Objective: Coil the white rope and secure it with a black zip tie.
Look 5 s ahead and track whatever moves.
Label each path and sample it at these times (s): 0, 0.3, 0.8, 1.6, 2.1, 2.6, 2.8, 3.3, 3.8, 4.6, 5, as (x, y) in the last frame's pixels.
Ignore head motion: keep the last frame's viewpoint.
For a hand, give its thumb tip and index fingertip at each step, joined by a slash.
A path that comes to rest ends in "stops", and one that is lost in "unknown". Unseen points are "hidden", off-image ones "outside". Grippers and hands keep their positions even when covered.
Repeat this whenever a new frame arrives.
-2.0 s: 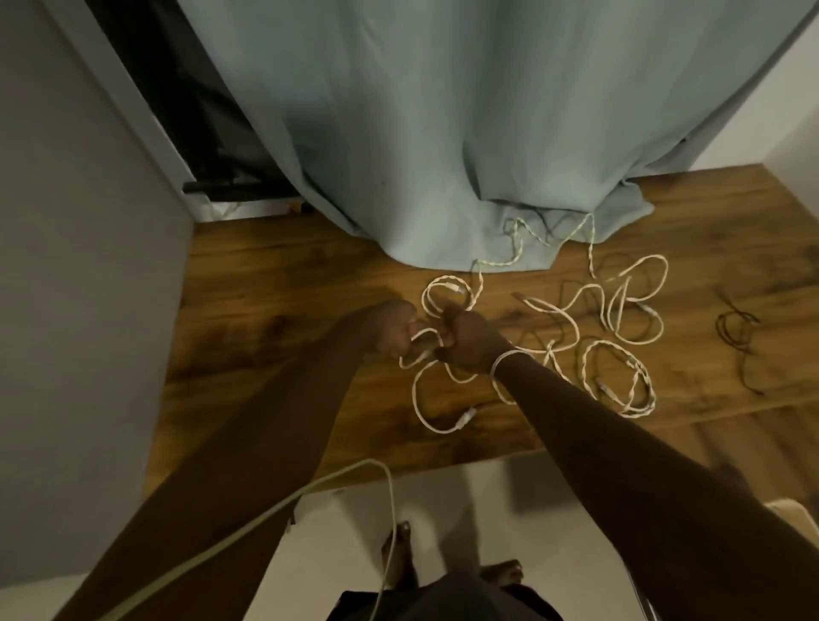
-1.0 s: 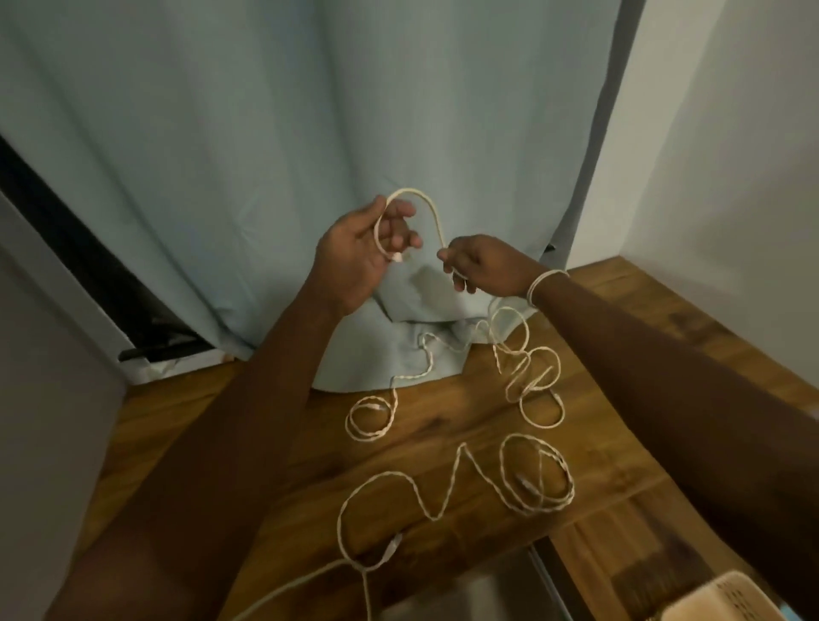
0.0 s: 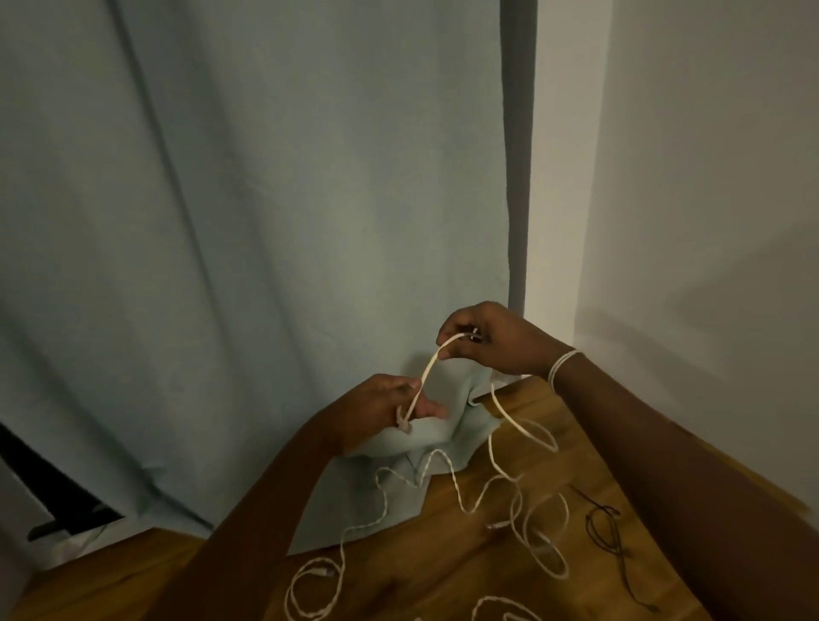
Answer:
white rope-like cable: (426, 378) (370, 350) (337, 322) (398, 314) (387, 304) (424, 312) (411, 274) (382, 293) (401, 308) (334, 276) (401, 329)
left hand: (429, 390)/(438, 404) (352, 324)/(389, 338) (331, 297)/(332, 296) (393, 280)/(413, 312) (394, 279)/(408, 275) (418, 281)/(438, 305) (398, 244)/(411, 261) (407, 294)/(411, 298) (391, 274)/(413, 296) (349, 260)/(348, 250) (405, 316)/(421, 333)
right hand: (441, 351)/(439, 345) (399, 341)/(391, 342) (361, 432)/(388, 449) (426, 308)/(420, 301) (404, 414)/(428, 428) (448, 263)/(441, 262) (431, 285)/(425, 315) (412, 387)/(424, 390) (425, 276)/(425, 253) (385, 390)/(376, 413) (432, 268)/(433, 270)

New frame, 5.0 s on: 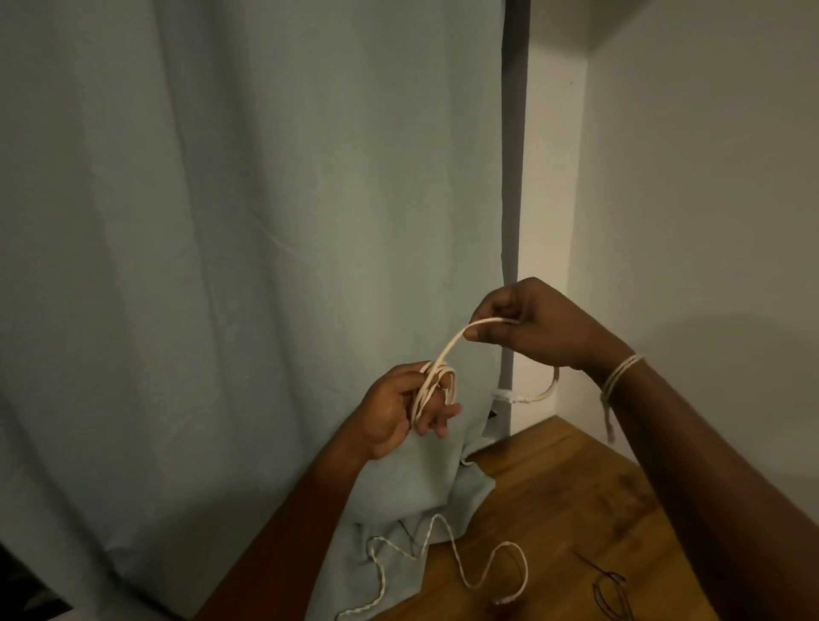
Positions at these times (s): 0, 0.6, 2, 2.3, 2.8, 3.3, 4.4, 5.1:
white rope-like cable: (434, 389) (403, 354) (465, 399) (474, 399) (499, 446) (516, 476) (511, 463) (489, 477)
black zip tie: (608, 585) (608, 585) (608, 585) (608, 585) (608, 585) (607, 580) (575, 474) (563, 474)
black zip tie: hidden hidden hidden hidden outside outside (599, 544) (589, 605)
black zip tie: hidden hidden hidden hidden hidden hidden (596, 504) (597, 584)
left hand: (435, 376)/(453, 394) (378, 319)/(422, 322) (441, 344)/(476, 381) (451, 365)/(481, 397) (483, 408)/(493, 433) (499, 445)/(503, 456) (492, 431)/(504, 450) (468, 441)/(480, 462)
right hand: (467, 331)/(466, 332) (427, 396)/(419, 390) (477, 355)/(461, 356) (490, 358)/(472, 362) (522, 412)/(503, 409) (590, 548)/(593, 559) (570, 465)/(567, 477) (568, 438)/(564, 442)

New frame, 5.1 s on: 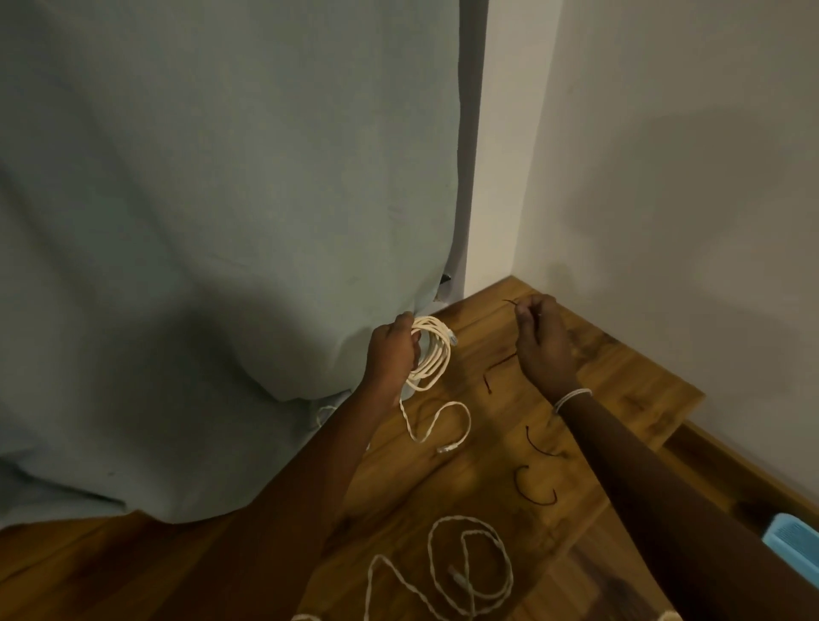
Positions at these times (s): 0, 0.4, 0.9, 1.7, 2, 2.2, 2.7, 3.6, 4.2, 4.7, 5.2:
white rope-like cable: (431, 352) (423, 311) (417, 298) (392, 286) (388, 302) (412, 298) (427, 304) (412, 279) (409, 282) (416, 289) (423, 309)
black zip tie: (512, 346) (457, 397) (406, 381) (388, 302) (382, 280) (417, 287) (430, 267) (419, 296) (420, 302) (425, 312) (410, 304)
left hand: (408, 315)/(421, 338) (391, 288)/(410, 305) (386, 277)/(392, 277) (355, 257)/(364, 264) (358, 264)/(361, 272) (394, 255)/(395, 262) (423, 260)/(427, 256) (420, 246)/(421, 249) (426, 250)/(424, 255) (424, 257)/(419, 268) (428, 260)/(438, 256)
right hand: (523, 305)/(517, 309) (447, 333)/(433, 340) (422, 299)/(438, 299) (392, 316)/(394, 302) (438, 280)/(414, 274) (445, 247)/(439, 227) (456, 250)/(442, 253) (447, 247)/(433, 243) (443, 245)/(437, 234) (436, 251)/(426, 242) (441, 257)/(433, 259)

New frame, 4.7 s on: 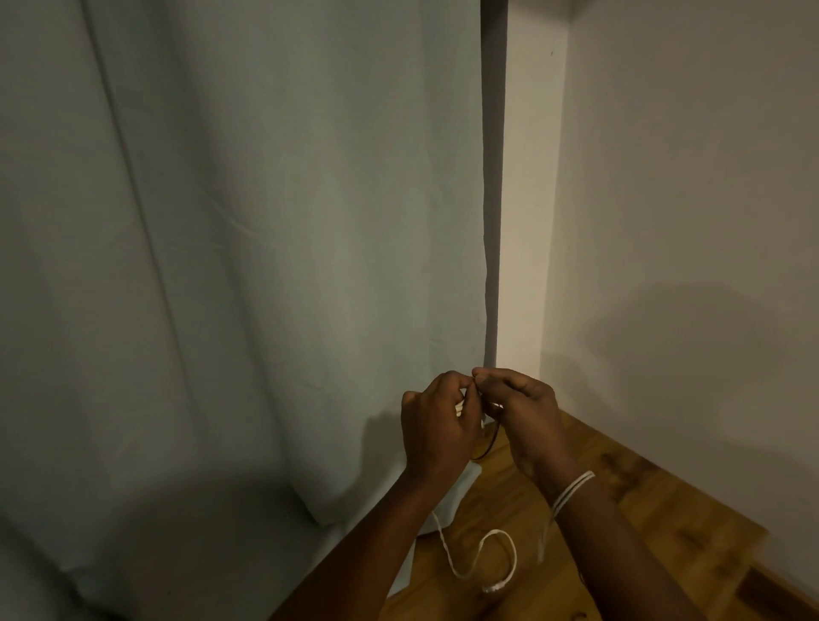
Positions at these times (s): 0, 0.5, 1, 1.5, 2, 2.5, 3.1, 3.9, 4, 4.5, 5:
white rope-like cable: (468, 410) (476, 427) (484, 446) (490, 455) (504, 461) (498, 468) (451, 381) (483, 390) (477, 392) (475, 401) (487, 416)
black zip tie: (489, 428) (478, 420) (490, 412) (505, 391) (515, 395) (513, 401) (490, 354) (481, 380) (474, 382) (474, 388) (483, 394)
left hand: (474, 384)/(469, 392) (480, 386)/(484, 383) (485, 397)/(484, 401) (482, 417)/(488, 424) (491, 430)/(495, 438) (496, 445)/(491, 452) (449, 353)/(462, 355) (493, 381)/(487, 357) (489, 380)/(485, 357) (476, 374)/(479, 359) (487, 391)/(488, 374)
right hand: (483, 378)/(474, 371) (488, 383)/(481, 385) (526, 355)/(515, 365) (560, 321)/(551, 321) (557, 319)/(553, 316) (551, 325)/(540, 321) (553, 327)/(540, 336) (503, 352)/(487, 360) (499, 354)/(480, 361) (488, 368)/(471, 375) (492, 396)/(474, 396)

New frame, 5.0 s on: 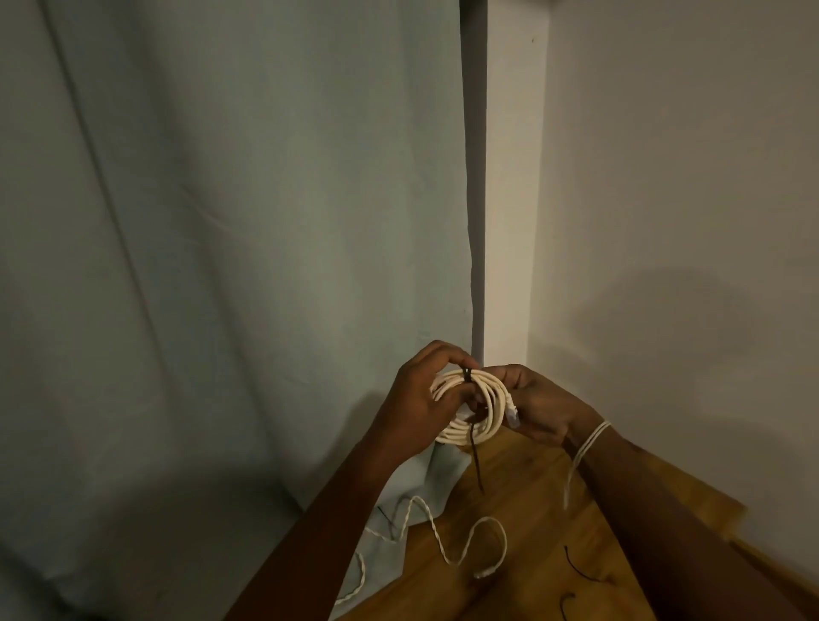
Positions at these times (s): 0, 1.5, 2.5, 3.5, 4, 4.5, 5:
white rope-like cable: (473, 406) (450, 413) (458, 430) (449, 411) (456, 406) (466, 413) (459, 414)
black zip tie: (468, 384) (447, 394) (458, 402) (456, 386) (466, 387) (478, 393) (474, 404)
left hand: (473, 381)/(473, 364) (451, 396)/(459, 373) (468, 409)/(469, 394) (464, 394)/(455, 373) (476, 397)/(466, 373) (486, 410)/(468, 368) (481, 421)/(462, 391)
right hand: (477, 387)/(460, 386) (468, 406)/(461, 407) (476, 384)/(476, 382) (476, 385)/(467, 374) (487, 388)/(477, 379) (495, 381)/(480, 375) (488, 389)/(478, 369)

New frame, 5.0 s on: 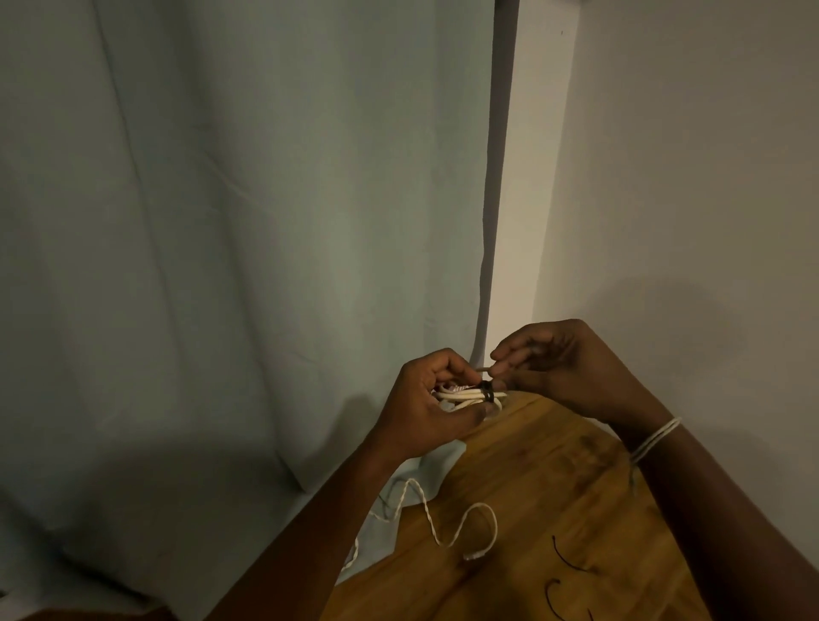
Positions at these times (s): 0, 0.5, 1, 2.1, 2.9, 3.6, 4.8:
white rope-like cable: (470, 398) (468, 404) (466, 413) (460, 447) (492, 453) (489, 451) (483, 457)
black zip tie: (486, 389) (489, 398) (482, 408) (468, 422) (501, 407) (503, 421) (496, 418)
left hand: (491, 406)/(475, 376) (491, 413)/(478, 385) (479, 422)/(469, 394) (447, 422)/(456, 408) (464, 421)/(481, 404) (474, 425)/(481, 403) (471, 418)/(470, 414)
right hand: (501, 376)/(493, 355) (497, 390)/(488, 366) (500, 386)/(487, 385) (488, 432)/(478, 404) (509, 419)/(501, 395) (517, 427)/(507, 396) (509, 430)/(510, 395)

